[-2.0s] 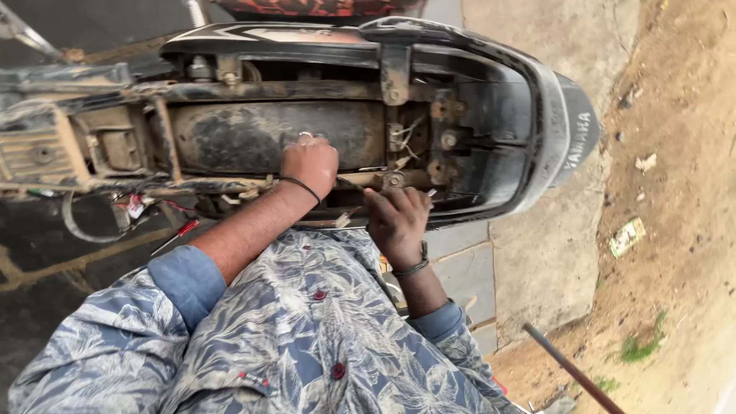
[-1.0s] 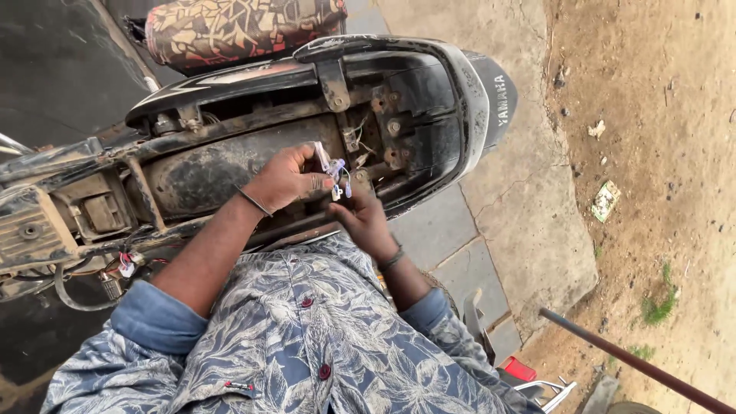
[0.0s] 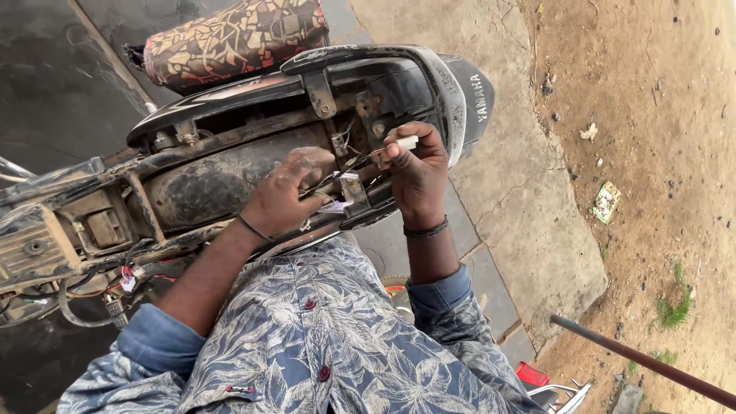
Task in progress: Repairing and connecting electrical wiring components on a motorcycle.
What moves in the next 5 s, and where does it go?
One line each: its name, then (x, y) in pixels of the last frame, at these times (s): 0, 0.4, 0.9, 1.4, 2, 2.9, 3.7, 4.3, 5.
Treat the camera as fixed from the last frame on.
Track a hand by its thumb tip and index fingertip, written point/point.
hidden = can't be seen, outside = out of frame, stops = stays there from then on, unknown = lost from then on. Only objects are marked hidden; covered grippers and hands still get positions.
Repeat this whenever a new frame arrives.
wiring harness with white and purple connectors: (345, 173) (316, 168) (237, 184) (231, 166) (253, 173) (301, 170) (324, 175) stops
left hand: (323, 196)/(324, 155) (307, 175)/(313, 153) (284, 175)/(284, 168) (233, 132)/(240, 124) (203, 150)/(215, 158) (312, 166)/(316, 153) (323, 168)/(329, 161) (331, 173)/(335, 164) (333, 178)/(333, 169)
right hand: (394, 148)/(404, 132) (337, 177)/(333, 145) (332, 175)/(321, 168) (345, 173)/(339, 167) (344, 168)/(342, 160) (346, 166)/(334, 144) (351, 168)/(339, 159) (340, 168)/(334, 159) (337, 169)/(322, 131)

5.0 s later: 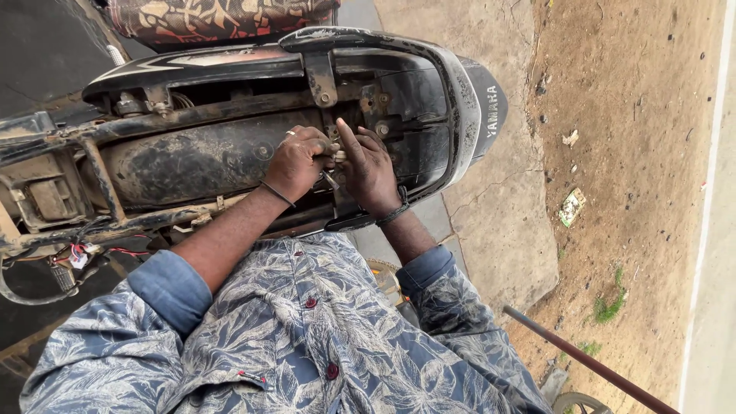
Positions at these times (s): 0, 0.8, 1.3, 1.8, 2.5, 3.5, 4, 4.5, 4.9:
wiring harness with white and purple connectors: (329, 168) (328, 200) (326, 202) (308, 181) (326, 184) (323, 188) (322, 190) (323, 191) (329, 193)
left hand: (332, 163)/(334, 154) (309, 195)/(330, 186) (322, 200)/(323, 196) (306, 169)/(308, 168) (324, 182)/(328, 175) (319, 179)/(318, 175) (319, 181)/(318, 176) (326, 182)/(321, 181) (328, 186)/(324, 186)
right hand: (342, 158)/(339, 119) (358, 159)/(350, 151) (360, 187)/(352, 179) (343, 190)/(346, 180) (359, 191)/(359, 186) (352, 190)/(356, 192) (345, 189)/(350, 189) stops

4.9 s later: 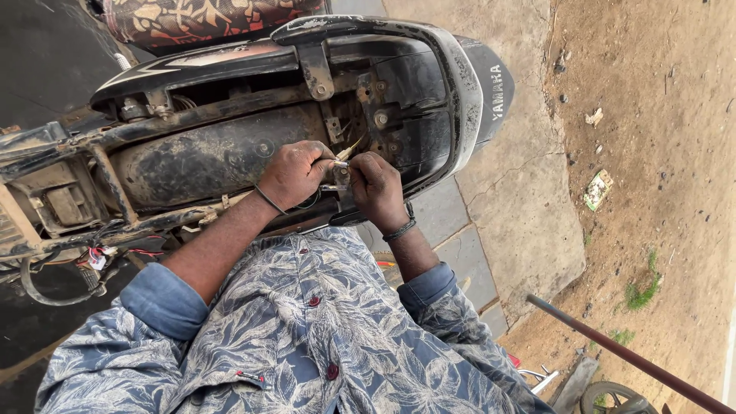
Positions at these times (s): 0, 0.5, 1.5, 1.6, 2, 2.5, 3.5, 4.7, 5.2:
left hand: (333, 163)/(330, 164) (333, 165)/(330, 165) (314, 175)/(319, 162) (318, 182)/(320, 168) (317, 179)/(315, 169) (332, 183)/(323, 176) (338, 177)/(329, 177) (319, 170)/(321, 165) (318, 175)/(320, 175)
right hand: (350, 168)/(354, 167) (348, 172)/(350, 171) (352, 171)/(353, 155) (350, 173)/(351, 159) (349, 177)/(341, 171) (358, 175)/(359, 170) (356, 177)/(356, 170) (349, 171)/(344, 164) (345, 174)/(338, 168)

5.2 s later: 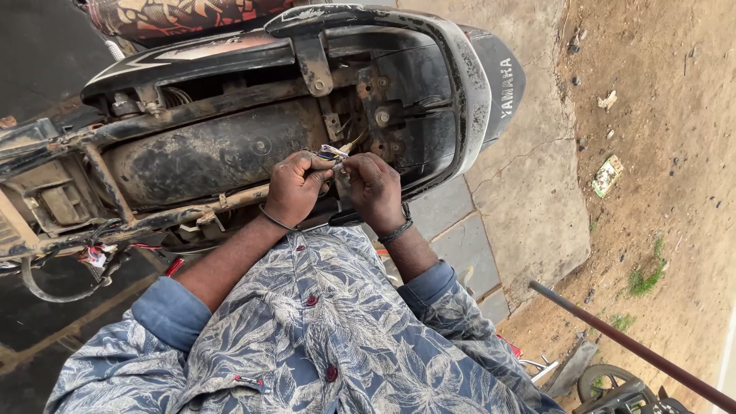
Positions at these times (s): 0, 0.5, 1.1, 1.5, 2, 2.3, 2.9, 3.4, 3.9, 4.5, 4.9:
wiring harness with white and purple connectors: (333, 160) (330, 160) (334, 164) (334, 159) (339, 171) (340, 167) (338, 166) (328, 182) (303, 174) (272, 151) (264, 148)
left hand: (329, 171)/(331, 171) (326, 171)/(327, 170) (327, 174)/(323, 164) (331, 165)/(326, 159) (326, 168)/(326, 169) (332, 172)/(338, 172) (330, 170)/(331, 170) (319, 214)/(305, 181) (295, 176)/(293, 164) (283, 164)/(283, 154) (251, 146)/(263, 132)
right hand: (354, 169)/(347, 163) (349, 169)/(343, 160) (349, 173)/(349, 162) (356, 172)/(350, 160) (353, 181)/(347, 168) (349, 182)/(340, 174) (351, 175)/(348, 170) (348, 189)/(355, 159) (334, 197)/(330, 184) (325, 200)/(320, 183) (329, 201)/(323, 181)

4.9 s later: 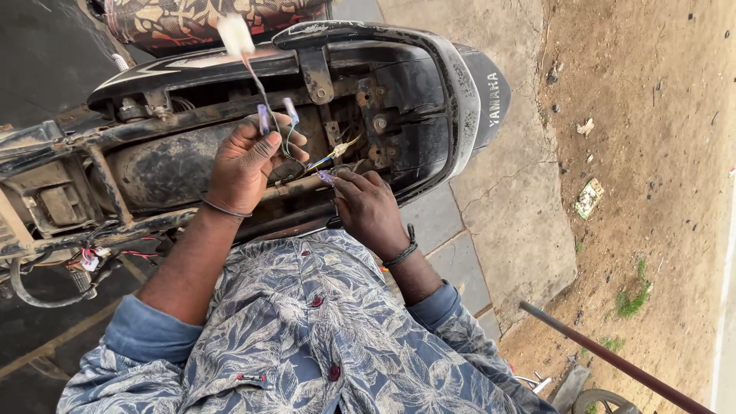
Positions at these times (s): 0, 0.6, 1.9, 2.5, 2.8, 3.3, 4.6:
wiring harness with white and purple connectors: (283, 140) (295, 138) (281, 151) (283, 161) (284, 160) (286, 154) (275, 136)
left hand: (274, 135)/(285, 123) (293, 143)/(291, 126) (293, 168)/(289, 151) (300, 170)/(295, 166) (291, 162)/(289, 158) (297, 154)/(295, 151) (278, 129)/(279, 133)
right hand: (339, 199)/(335, 179) (324, 163)/(326, 127) (340, 135)/(342, 138) (324, 142)/(321, 134) (331, 135)/(331, 130) (330, 135)/(324, 124) (305, 128)/(306, 124)

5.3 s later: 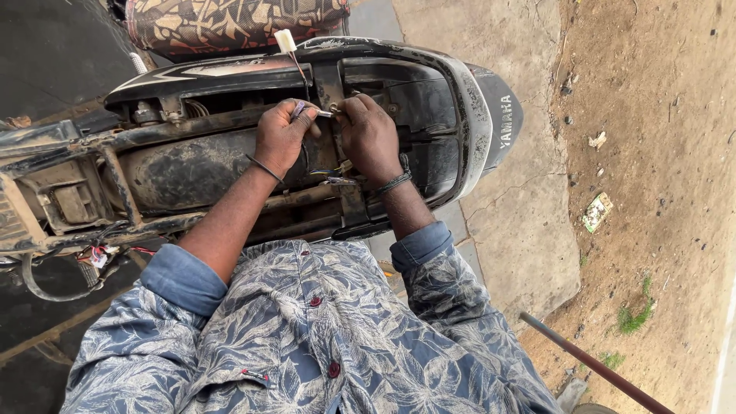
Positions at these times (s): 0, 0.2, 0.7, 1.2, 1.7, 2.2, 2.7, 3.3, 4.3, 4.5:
left hand: (314, 109)/(315, 113) (316, 110)/(320, 111) (314, 105)/(319, 107) (304, 105)/(309, 107) (313, 98)/(316, 104) (311, 113)/(315, 122) (308, 109)/(313, 123) (313, 113)/(316, 122) stops
right hand: (341, 114)/(342, 108) (341, 111)/(342, 105) (339, 110)/(337, 106) (330, 107)/(324, 108) (329, 118)/(332, 107) (338, 119)/(334, 117) (335, 123)/(332, 119) (338, 126)/(332, 124) stops

